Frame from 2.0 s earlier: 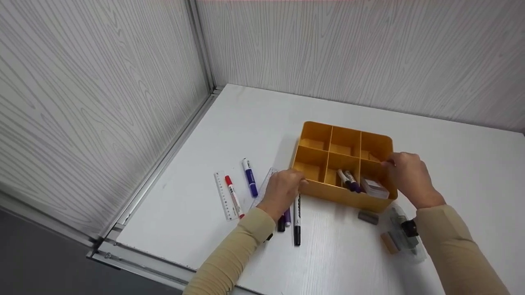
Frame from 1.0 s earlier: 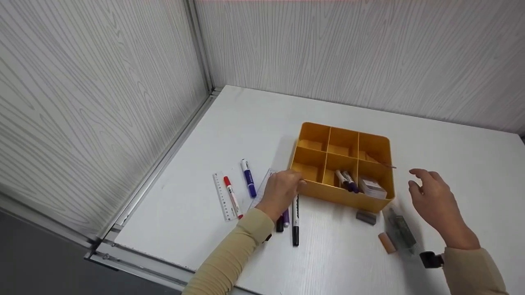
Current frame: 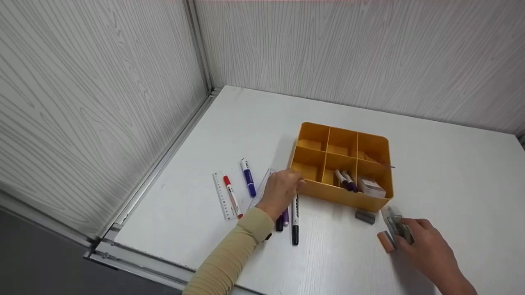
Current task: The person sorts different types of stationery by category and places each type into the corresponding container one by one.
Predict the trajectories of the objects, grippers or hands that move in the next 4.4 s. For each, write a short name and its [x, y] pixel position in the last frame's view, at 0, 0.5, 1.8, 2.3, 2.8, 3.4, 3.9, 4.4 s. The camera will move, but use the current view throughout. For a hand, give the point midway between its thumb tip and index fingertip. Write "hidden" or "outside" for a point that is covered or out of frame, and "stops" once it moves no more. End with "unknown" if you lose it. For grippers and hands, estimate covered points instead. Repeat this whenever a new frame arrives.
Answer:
clear plastic compass case: [397, 227] [398, 227] [415, 216] [411, 193] [386, 186] [370, 184] [368, 181] [372, 183]
right hand: [395, 226] [396, 232] [413, 220] [406, 198] [388, 188] [371, 179] [371, 182] [373, 178]

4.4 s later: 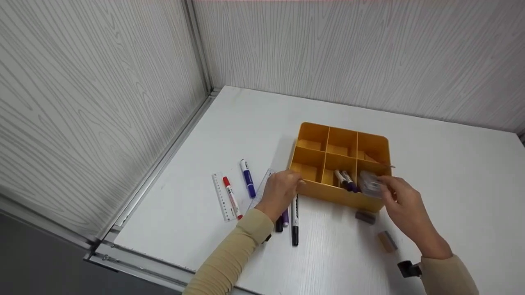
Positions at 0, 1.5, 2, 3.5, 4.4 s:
orange and grey eraser: [387, 241] [387, 241] [387, 241] hidden [376, 216]
left hand: [300, 177] [308, 168] [372, 214] [384, 241] [373, 203]
right hand: [373, 178] [383, 194] stops

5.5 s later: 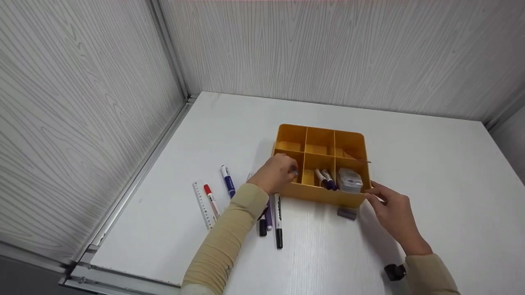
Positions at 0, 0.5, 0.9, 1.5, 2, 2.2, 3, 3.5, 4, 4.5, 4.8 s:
left hand: [292, 169] [289, 170] [289, 166] [291, 165] [337, 181] [348, 205] [348, 217] [349, 217] stops

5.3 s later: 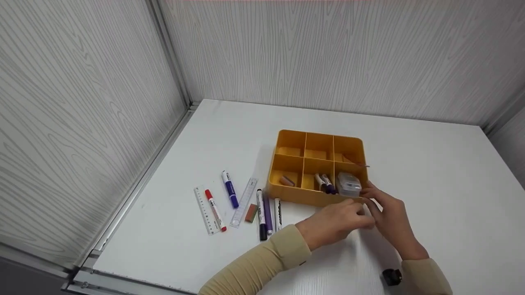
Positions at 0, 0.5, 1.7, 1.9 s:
left hand: [359, 221] [341, 188] [283, 176] [283, 176]

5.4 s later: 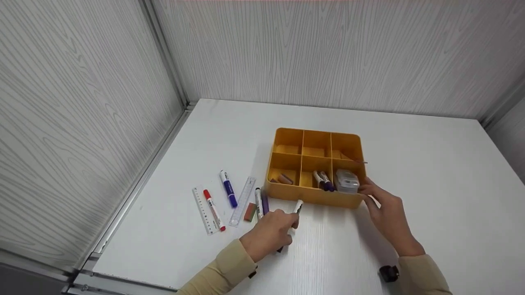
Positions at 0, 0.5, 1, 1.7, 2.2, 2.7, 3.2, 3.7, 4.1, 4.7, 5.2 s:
white marker with black cap: [290, 225] [302, 219] [307, 185] [310, 178] [315, 176] [316, 177] [310, 175] [314, 180] stops
left hand: [290, 228] [298, 225] [303, 197] [302, 183] [305, 179] [307, 186] [315, 184] [315, 178] [315, 179] [280, 178] [272, 204]

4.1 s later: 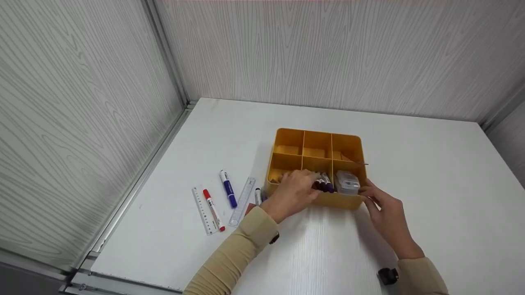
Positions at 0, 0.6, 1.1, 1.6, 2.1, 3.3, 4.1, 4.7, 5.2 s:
purple highlighter pen: [265, 199] [265, 199] [265, 199] [266, 205] [266, 198] [269, 167] [307, 176] [311, 175] [313, 176]
left hand: [315, 180] [281, 179] [272, 205] [270, 210] [270, 212] [269, 174] [295, 182] [306, 184] [309, 187]

